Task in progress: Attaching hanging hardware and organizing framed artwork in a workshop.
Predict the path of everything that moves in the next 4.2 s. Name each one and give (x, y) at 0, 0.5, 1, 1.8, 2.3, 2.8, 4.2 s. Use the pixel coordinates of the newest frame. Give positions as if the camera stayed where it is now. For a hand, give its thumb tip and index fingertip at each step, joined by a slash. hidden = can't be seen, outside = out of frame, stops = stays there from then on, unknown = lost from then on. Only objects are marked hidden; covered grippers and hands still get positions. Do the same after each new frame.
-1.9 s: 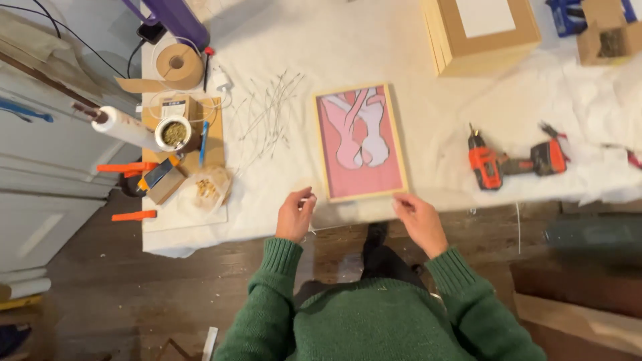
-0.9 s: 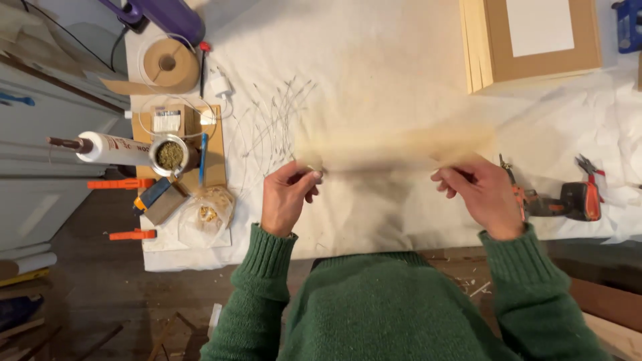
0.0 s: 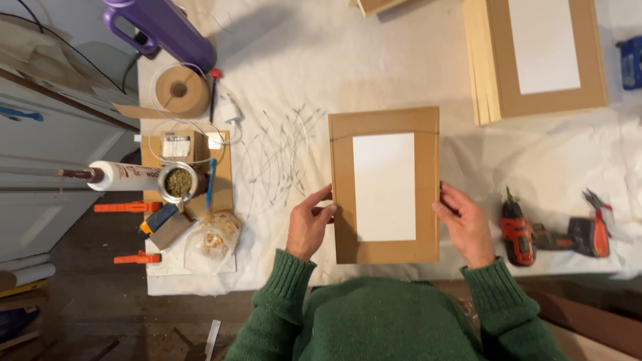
wood-framed pink artwork: (384, 186) (333, 78) (297, 29) outside (301, 22) (282, 1) (286, 45)
wood-framed yellow artwork: (545, 42) (545, 42) (545, 42) (545, 42) (545, 42) (545, 42) (519, 52)
left hand: (334, 205)/(330, 183) (276, 117)/(273, 100) (259, 53)/(261, 46) (228, 11)/outside (249, 27)/(247, 23) (250, 16)/(241, 9) (497, 64)/(486, 60)
right hand: (434, 204)/(438, 181) (387, 90)/(391, 71) (337, 27)/(338, 18) outside (337, 16)/(342, 3) (315, 16)/outside (600, 35)/(593, 29)

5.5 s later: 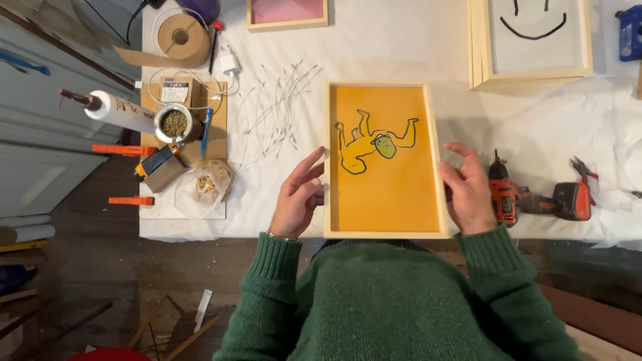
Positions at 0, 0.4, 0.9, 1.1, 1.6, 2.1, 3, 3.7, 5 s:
wood-framed yellow artwork: (384, 160) (373, 168) (376, 171) (376, 170) (362, 170) (422, 134) (383, 172) (378, 178) (396, 147)
left hand: (321, 180)/(320, 152) (323, 190)/(324, 170) (326, 194)/(326, 174) (322, 188)/(324, 169) (358, 99)/(371, 89) (356, 71)/(352, 47) (331, 182)/(336, 167) (334, 185)/(341, 177) (331, 175)/(333, 146)
right hand: (442, 166)/(440, 150) (428, 181)/(428, 160) (434, 175)/(422, 166) (437, 174)/(425, 171) (482, 200)/(431, 176) (440, 221)/(428, 190) (436, 175)/(424, 166) (428, 174)/(413, 172) (453, 175)/(452, 159)

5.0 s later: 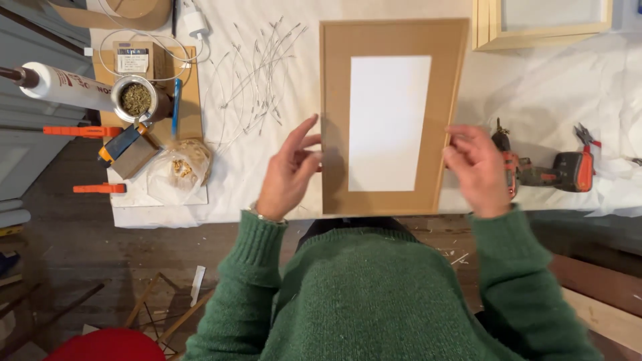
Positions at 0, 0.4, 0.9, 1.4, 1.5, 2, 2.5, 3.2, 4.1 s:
wood-framed yellow artwork: (388, 122) (378, 144) (377, 142) (371, 131) (371, 137) (374, 172) (376, 177) (379, 180) (348, 199)
left hand: (316, 155)/(317, 122) (325, 168)/(327, 148) (323, 164)/(324, 145) (319, 155)/(322, 137) (320, 159)/(322, 141) (327, 192)/(326, 177) (328, 198)/(329, 178) (362, 128)/(353, 115) (306, 199)/(307, 174)
right hand: (450, 150)/(450, 133) (431, 160)/(437, 139) (436, 151)/(430, 136) (433, 142)/(429, 125) (430, 147)/(426, 131) (420, 186)/(420, 168) (420, 207)/(425, 191) (404, 243)/(402, 234) (468, 327)/(468, 323)

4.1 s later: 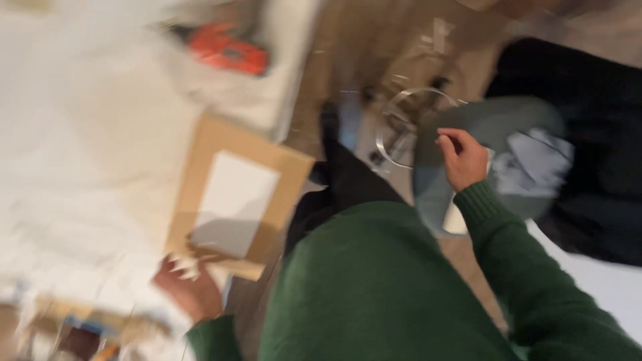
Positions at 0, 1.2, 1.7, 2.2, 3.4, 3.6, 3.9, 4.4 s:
wooden sanding block: (462, 204) (354, 231) (292, 230) (290, 235) (294, 223) (333, 179) (321, 196) (264, 269)
left hand: (204, 259)/(175, 252) (212, 246)/(193, 227) (221, 242)/(193, 221) (212, 229)/(186, 210) (210, 227)/(188, 207) stops
right hand: (444, 140)/(443, 132) (352, 228)/(370, 205) (311, 218)/(298, 204) (311, 223)/(295, 217) (307, 203)/(310, 184) (341, 163)/(339, 137) (346, 195)/(337, 157) (295, 250)/(279, 239)

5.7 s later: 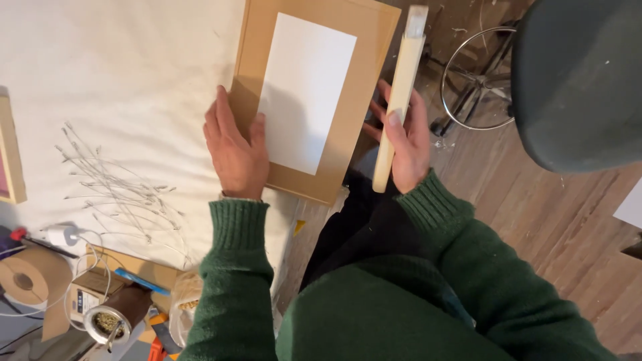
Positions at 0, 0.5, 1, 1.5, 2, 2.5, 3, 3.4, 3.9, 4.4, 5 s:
wood-framed yellow artwork: (306, 93) (286, 92) (282, 91) (271, 98) (287, 109) (298, 102) (300, 101) (303, 107) (299, 115) (298, 113) (293, 114)
wooden sanding block: (399, 98) (349, 66) (316, 35) (396, 20) (385, 61) outside (373, 142) (411, 56) (334, 244) (328, 251) (325, 243)
left hand: (260, 117)/(225, 88) (247, 137)/(236, 125) (265, 154)/(248, 143) (197, 103)/(168, 87) (231, 140)/(191, 115) (300, 199)/(266, 178) (268, 165)/(238, 126) (252, 158)/(230, 129) (252, 157)/(229, 134) (251, 156)/(229, 130) (250, 156)/(231, 127)
right hand: (392, 116)/(399, 84) (345, 56)/(348, 22) (303, 32)/(305, 1) (389, 50)/outside (377, 75)/(382, 39) (315, 20)/outside (389, 163)/(397, 113) (401, 68)/(415, 38) (365, 242)/(344, 228) (352, 251)/(331, 242) (345, 240)/(333, 237)

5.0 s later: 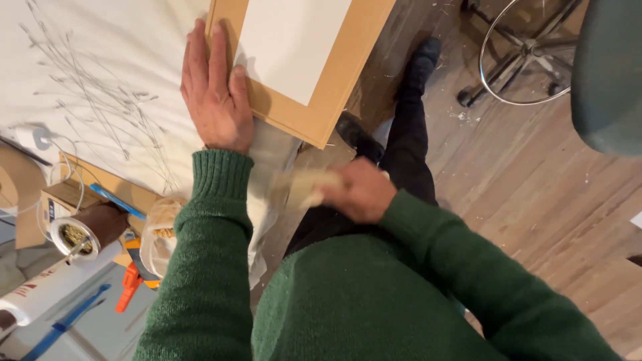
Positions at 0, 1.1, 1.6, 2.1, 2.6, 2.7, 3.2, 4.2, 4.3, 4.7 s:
wood-framed yellow artwork: (298, 25) (309, 3) (310, 2) (313, 1) outside outside outside outside outside outside
wooden sanding block: (316, 189) (626, 63) outside outside hidden hidden hidden hidden hidden hidden
left hand: (239, 71)/(217, 27) (241, 79)/(223, 35) (243, 81)/(218, 40) (261, 78)/(220, 49) (299, 134)/(262, 132) (291, 119)/(266, 124) (218, 148)/(201, 131) (125, 102)/(113, 80) (17, 80)/(6, 50) outside
right hand: (340, 192)/(327, 185) (588, 110)/outside (574, 17)/outside (584, 53)/(572, 17) outside outside outside outside outside outside

